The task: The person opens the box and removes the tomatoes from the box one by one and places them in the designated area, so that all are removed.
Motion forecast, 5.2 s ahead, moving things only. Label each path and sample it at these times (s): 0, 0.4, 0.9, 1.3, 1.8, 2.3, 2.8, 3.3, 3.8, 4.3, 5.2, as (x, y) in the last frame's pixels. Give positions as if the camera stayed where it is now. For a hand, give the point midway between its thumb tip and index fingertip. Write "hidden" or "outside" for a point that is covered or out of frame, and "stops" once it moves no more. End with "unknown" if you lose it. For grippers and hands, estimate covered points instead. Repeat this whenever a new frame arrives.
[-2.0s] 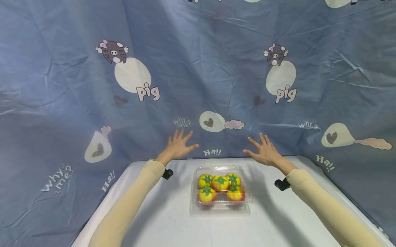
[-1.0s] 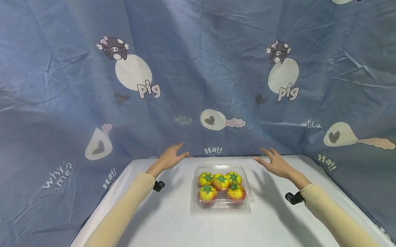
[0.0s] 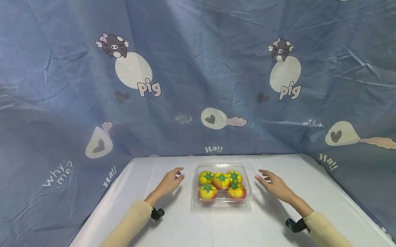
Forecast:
clear plastic clamshell box: (222, 186) (222, 186) (222, 186) (220, 185) (213, 182) (209, 181) stops
left hand: (181, 172) (183, 179) (189, 185) (191, 185) (186, 184) (183, 184) (182, 185) (183, 184) (183, 185) (183, 185) (178, 178)
right hand: (254, 173) (249, 178) (245, 182) (244, 182) (236, 180) (230, 181) (230, 182) (232, 184) (232, 185) (230, 179) (234, 175)

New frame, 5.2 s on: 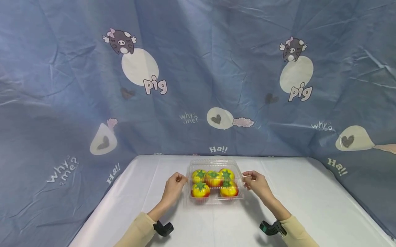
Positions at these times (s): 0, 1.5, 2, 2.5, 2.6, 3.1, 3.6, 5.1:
left hand: (182, 178) (185, 164) (186, 171) (184, 173) stops
right hand: (239, 177) (236, 169) (237, 174) (238, 175) (238, 175) (240, 173) (242, 170) (226, 168)

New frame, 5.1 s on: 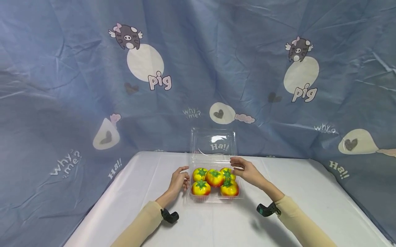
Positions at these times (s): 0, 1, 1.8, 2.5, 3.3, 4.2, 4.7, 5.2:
yellow-red tomato: (215, 178) (215, 178) (214, 178) (214, 177) (215, 178) (218, 177) (220, 177) (223, 175)
right hand: (226, 166) (215, 175) (213, 177) (211, 177) (212, 177) (215, 176) (217, 176) (221, 174)

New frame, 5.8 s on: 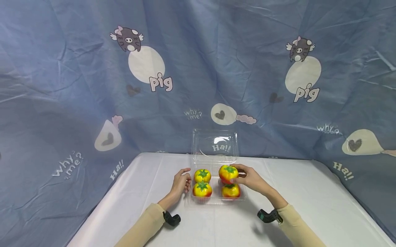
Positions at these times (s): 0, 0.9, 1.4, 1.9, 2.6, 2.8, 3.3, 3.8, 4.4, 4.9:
yellow-red tomato: (228, 174) (240, 171) (250, 169) (257, 169) (263, 169) (264, 171) stops
right hand: (226, 173) (237, 171) (248, 168) (256, 168) (261, 168) (262, 169) stops

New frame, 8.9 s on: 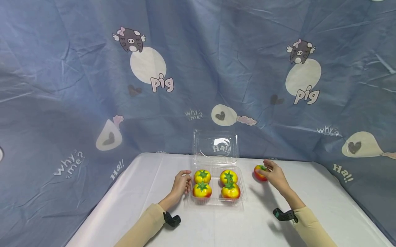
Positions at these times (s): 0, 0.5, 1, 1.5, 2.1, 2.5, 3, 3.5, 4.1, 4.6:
right hand: (256, 165) (250, 165) (241, 166) (233, 169) (226, 172) (223, 174) (217, 175) (213, 177) (206, 180) (203, 185)

